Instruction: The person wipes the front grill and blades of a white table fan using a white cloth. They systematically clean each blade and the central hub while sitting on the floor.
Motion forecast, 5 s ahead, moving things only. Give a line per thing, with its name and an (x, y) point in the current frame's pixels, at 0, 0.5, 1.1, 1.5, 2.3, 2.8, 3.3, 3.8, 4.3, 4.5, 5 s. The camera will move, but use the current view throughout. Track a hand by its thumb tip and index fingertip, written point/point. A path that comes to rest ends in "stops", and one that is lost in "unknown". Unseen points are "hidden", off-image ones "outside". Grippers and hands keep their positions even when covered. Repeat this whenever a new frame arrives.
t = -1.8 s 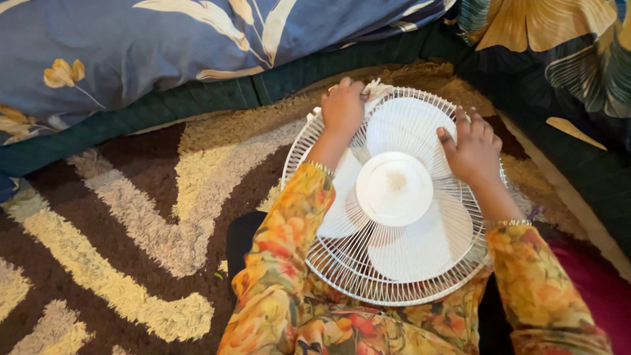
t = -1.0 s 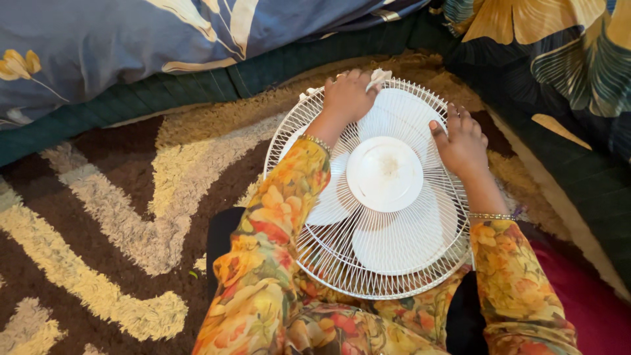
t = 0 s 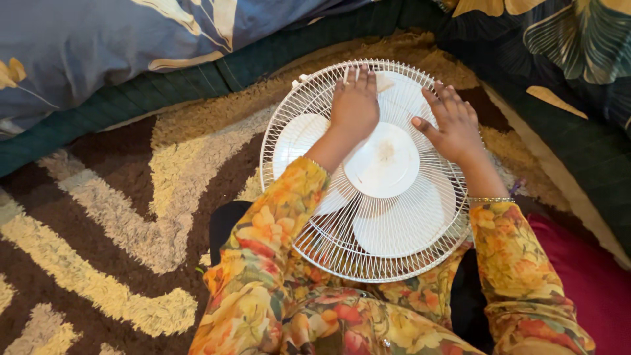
white cleaning cloth: (379, 83) (379, 113) (346, 53) (360, 54) (397, 103) (447, 108) (423, 122) (447, 86) (451, 84) (440, 90) (379, 147)
left hand: (369, 97)/(369, 72) (373, 126)/(364, 94) (344, 52)/(338, 61) (357, 67)/(349, 63) (408, 123)/(385, 87) (447, 112)/(444, 88) (408, 65)/(411, 36) (426, 81)/(420, 56) (411, 96)/(383, 68) (407, 91)/(382, 67) (402, 82)/(392, 69)
right hand: (415, 122)/(426, 91) (416, 122)/(429, 91) (412, 128)/(431, 104) (414, 119)/(437, 83) (442, 126)/(460, 121) (429, 182)/(456, 189) (401, 147)/(412, 107) (435, 108)/(454, 88) (451, 98)/(458, 89) (449, 107)/(450, 95) (373, 172)/(373, 138)

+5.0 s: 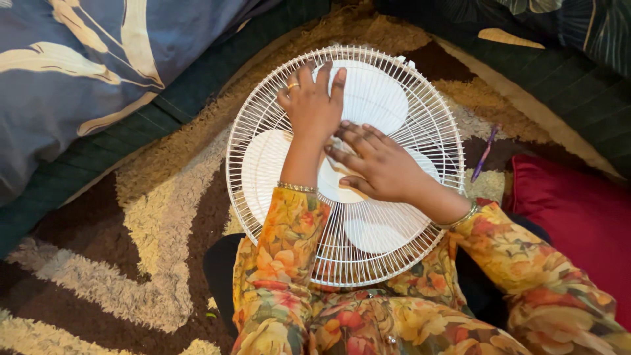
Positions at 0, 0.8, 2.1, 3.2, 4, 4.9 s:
white cleaning cloth: (340, 150) (420, 66) (446, 98) (431, 83) (395, 94) (397, 101)
left hand: (342, 74)/(328, 62) (356, 82)/(339, 58) (373, 71)/(346, 44) (376, 77)/(348, 46) (377, 76)/(349, 44) (370, 69)/(347, 46)
right hand: (343, 178)/(331, 144) (422, 73)/(424, 64) (435, 117)/(439, 119) (427, 88)/(436, 94) (366, 125)/(399, 86) (381, 126)/(395, 91)

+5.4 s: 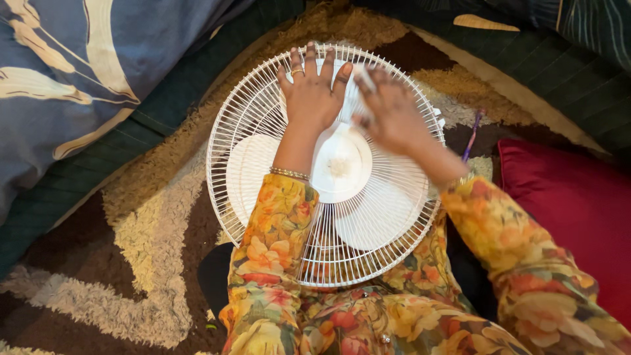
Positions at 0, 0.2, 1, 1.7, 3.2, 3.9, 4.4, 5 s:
white cleaning cloth: (365, 84) (381, 57) (446, 106) (423, 99) (404, 70) (387, 89) (406, 73) (390, 118)
left hand: (347, 70)/(329, 48) (347, 71)/(329, 50) (385, 70)/(375, 69) (361, 50)/(359, 28) (364, 56)/(361, 31) stops
right hand: (351, 114)/(360, 72) (385, 68)/(381, 54) (438, 83)/(434, 82) (373, 108)/(390, 70) (403, 77)/(411, 62) (369, 89)/(398, 56) (403, 81)/(412, 68) (348, 120)/(367, 79)

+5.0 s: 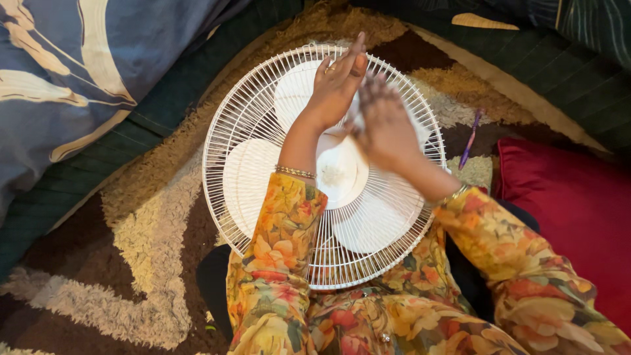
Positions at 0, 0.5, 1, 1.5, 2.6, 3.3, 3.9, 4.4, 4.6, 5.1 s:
white cleaning cloth: (389, 120) (391, 67) (393, 71) (431, 104) (396, 130) (399, 70) (401, 111) (405, 104) (370, 117) (374, 120)
left hand: (360, 60)/(359, 33) (358, 61)/(357, 34) (356, 60)/(358, 34) (390, 64)/(392, 44) (338, 78)/(302, 52) (334, 74)/(300, 51) (333, 76)/(300, 52) (333, 74)/(299, 51) (343, 75)/(304, 48) (361, 97)/(332, 57)
right hand: (347, 122)/(365, 81) (400, 71)/(393, 62) (392, 75)/(389, 62) (414, 92)/(419, 85) (339, 149)/(356, 102) (393, 72)/(409, 52) (351, 109)/(371, 66) (361, 106)/(380, 58) (340, 127)/(358, 73) (307, 186)/(274, 167)

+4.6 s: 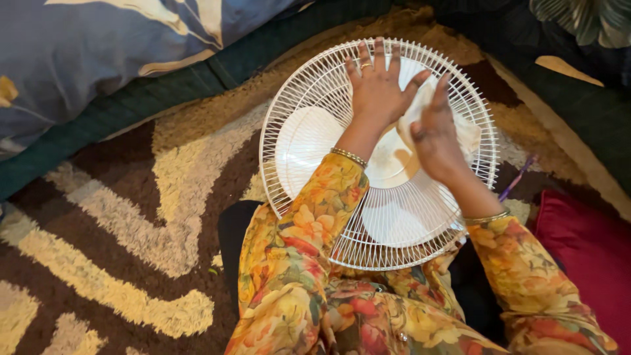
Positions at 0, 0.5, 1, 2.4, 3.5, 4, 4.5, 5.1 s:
white table fan with wire grill: (381, 152) (375, 149) (376, 150) (386, 158) (380, 162) (381, 161) (397, 158) (389, 157)
white cleaning cloth: (444, 123) (450, 126) (450, 126) (470, 121) (479, 97) (457, 124) (485, 84) (495, 163)
left hand: (428, 77)/(398, 41) (436, 103)/(419, 57) (419, 100)/(421, 56) (428, 84)/(423, 52) (403, 87)/(372, 55) (408, 86)/(375, 54) (411, 158)/(391, 118) (389, 158)/(393, 126)
right hand: (414, 123)/(446, 78) (360, 170)/(340, 142) (381, 137)/(386, 97) (417, 141)/(442, 97) (492, 94)/(476, 96) (401, 155)/(422, 108) (481, 95)/(486, 73) (479, 122)/(490, 128)

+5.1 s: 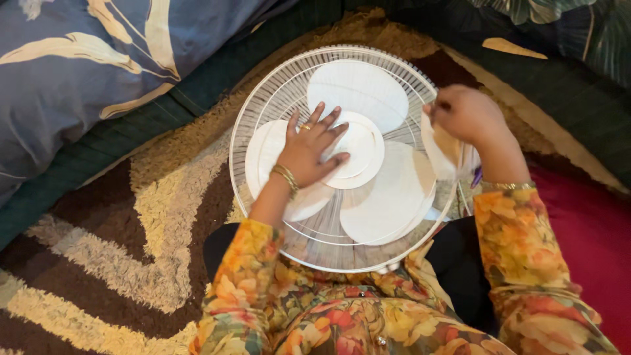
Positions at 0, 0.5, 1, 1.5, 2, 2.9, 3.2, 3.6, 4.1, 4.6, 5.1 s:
white cleaning cloth: (446, 146) (437, 169) (395, 146) (445, 112) (403, 133) (430, 112) (404, 139) (418, 122) (463, 141) (451, 109) (447, 106)
left hand: (345, 157)/(344, 126) (331, 128)/(309, 96) (332, 132)/(310, 99) (332, 131)/(311, 99) (333, 131)/(311, 98) (311, 127)/(291, 99) (314, 129)/(296, 103) (317, 130)/(299, 104) (310, 132)/(293, 106) (307, 136)/(289, 110) (310, 134)/(291, 103)
right hand: (424, 110)/(437, 114) (413, 129)/(430, 133) (353, 156)/(361, 116) (439, 82)/(448, 70) (359, 131)/(373, 91) (419, 95)/(433, 64) (351, 150)/(363, 103) (371, 108)/(396, 69) (437, 94)/(411, 107) (462, 82)/(424, 93) (459, 84)/(432, 99)

